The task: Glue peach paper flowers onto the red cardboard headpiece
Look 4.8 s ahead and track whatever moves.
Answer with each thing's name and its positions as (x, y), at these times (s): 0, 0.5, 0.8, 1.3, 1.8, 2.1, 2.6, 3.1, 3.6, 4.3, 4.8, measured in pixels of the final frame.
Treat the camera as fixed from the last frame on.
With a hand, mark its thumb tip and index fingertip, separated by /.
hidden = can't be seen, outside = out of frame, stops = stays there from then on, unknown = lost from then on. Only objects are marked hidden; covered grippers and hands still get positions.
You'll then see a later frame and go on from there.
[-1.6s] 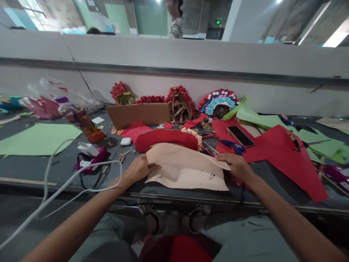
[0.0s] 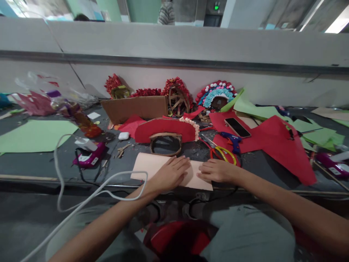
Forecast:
peach paper sheet: (172, 172) (173, 172) (173, 171) (173, 172) (173, 174) (173, 172) (172, 172) (175, 172) (176, 172) (175, 171) (178, 177)
left hand: (185, 174)/(192, 166) (188, 176)/(192, 165) (188, 176)/(192, 166) (187, 177)/(192, 166) (188, 179)/(191, 165) (188, 179)/(191, 164) (186, 176)/(188, 160) (151, 166)/(156, 158) (148, 165)/(151, 154) (149, 151)/(149, 155) (137, 194)/(139, 193)
right hand: (205, 176)/(199, 176) (207, 178)/(201, 177) (207, 179)/(201, 178) (207, 179)/(200, 178) (200, 178)/(198, 178) (193, 173)/(189, 164) (196, 170)/(191, 161) (200, 170)/(197, 160) (206, 171)/(210, 162) (205, 164)/(203, 162) (218, 190)/(209, 188)

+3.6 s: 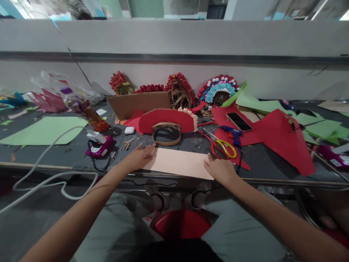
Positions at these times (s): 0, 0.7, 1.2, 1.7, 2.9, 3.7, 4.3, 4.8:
peach paper sheet: (179, 163) (178, 161) (180, 166) (182, 170) (196, 172) (197, 175) (190, 172) (172, 156)
left hand: (153, 156)/(155, 146) (154, 143)/(154, 146) (143, 181)/(146, 180) (170, 177)/(168, 163) (156, 164)/(149, 155) (158, 166)/(159, 169) (154, 162)/(153, 167) (145, 151)/(143, 156)
right hand: (207, 161)/(211, 154) (206, 155)/(204, 153) (218, 177)/(209, 176) (217, 182)/(211, 178) (234, 171)/(234, 169) (238, 168)/(238, 164) (223, 162)/(223, 161) (201, 147)/(199, 141)

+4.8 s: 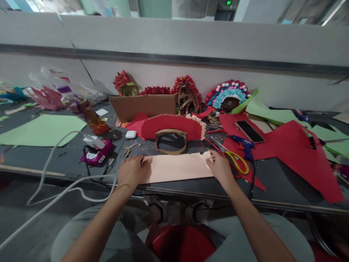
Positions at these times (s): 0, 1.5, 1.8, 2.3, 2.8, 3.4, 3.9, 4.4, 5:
peach paper sheet: (177, 167) (179, 164) (177, 165) (177, 164) (181, 173) (210, 216) (198, 186) (200, 178) (200, 178)
left hand: (147, 160)/(144, 165) (157, 177)/(163, 159) (145, 178)/(149, 157) (148, 178)/(153, 162) (197, 197)/(202, 189) (188, 235)/(190, 236) (182, 205)/(186, 200) (191, 195)/(183, 178) (191, 185)/(188, 175)
right hand: (208, 159)/(207, 151) (206, 178)/(203, 173) (219, 179)/(215, 174) (220, 176)/(218, 174) (225, 209)/(233, 226) (219, 199)/(211, 188) (214, 192)/(207, 192) (213, 182)/(216, 188) (212, 181)/(216, 186)

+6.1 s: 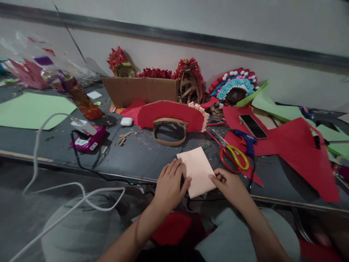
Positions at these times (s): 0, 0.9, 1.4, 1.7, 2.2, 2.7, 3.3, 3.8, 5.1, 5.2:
peach paper sheet: (197, 172) (197, 171) (198, 171) (198, 171) (198, 171) (196, 163) stops
left hand: (188, 178)/(185, 166) (190, 178)/(186, 166) (189, 179)/(187, 165) (190, 179)/(186, 166) (189, 180)/(186, 167) (189, 180)/(186, 166) (194, 176)/(192, 164) (205, 180)/(196, 164) (206, 186)/(194, 165) (206, 190)/(195, 167)
right hand: (210, 176)/(214, 181) (212, 175)/(213, 174) (193, 193)/(190, 191) (195, 195)/(190, 195) (195, 198)/(190, 196) (213, 185)/(206, 182) (211, 193)/(204, 182) (214, 189)/(206, 180) (220, 169)/(218, 160) (219, 175)/(213, 166)

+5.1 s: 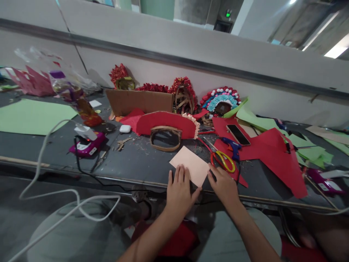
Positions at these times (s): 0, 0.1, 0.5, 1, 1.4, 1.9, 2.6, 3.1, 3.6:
peach paper sheet: (190, 166) (191, 166) (193, 176) (189, 171) stops
left hand: (199, 187)/(187, 169) (198, 191)/(188, 170) (180, 187)/(187, 182) (181, 179)/(180, 168) (180, 180)/(182, 172) (181, 179)/(182, 171) (180, 177)/(182, 177) (178, 179)/(183, 167) (179, 181)/(182, 166)
right hand: (210, 172)/(209, 165) (210, 177)/(204, 170) (214, 192)/(204, 185) (199, 167)/(202, 174) (197, 166)/(200, 172) (196, 166)/(200, 171) (200, 166)/(203, 157) (196, 189)/(190, 180) (209, 181)/(204, 177)

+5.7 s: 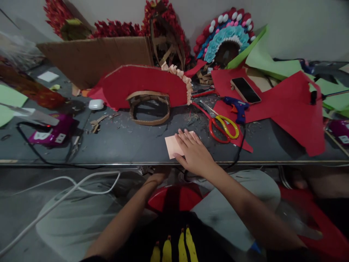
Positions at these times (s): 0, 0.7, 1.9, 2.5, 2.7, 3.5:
peach paper sheet: (182, 144) (175, 153) (162, 160) (166, 179) (166, 186) (181, 161)
left hand: (186, 168)/(186, 161) (168, 169)/(176, 162) (147, 158)/(153, 158) (171, 168)/(175, 169) (172, 174)/(177, 179) (155, 151)/(157, 151)
right hand: (174, 154)/(176, 135) (182, 167)/(178, 158) (210, 142)/(207, 142) (168, 180)/(177, 181) (170, 182)/(176, 179) (194, 155)/(205, 166)

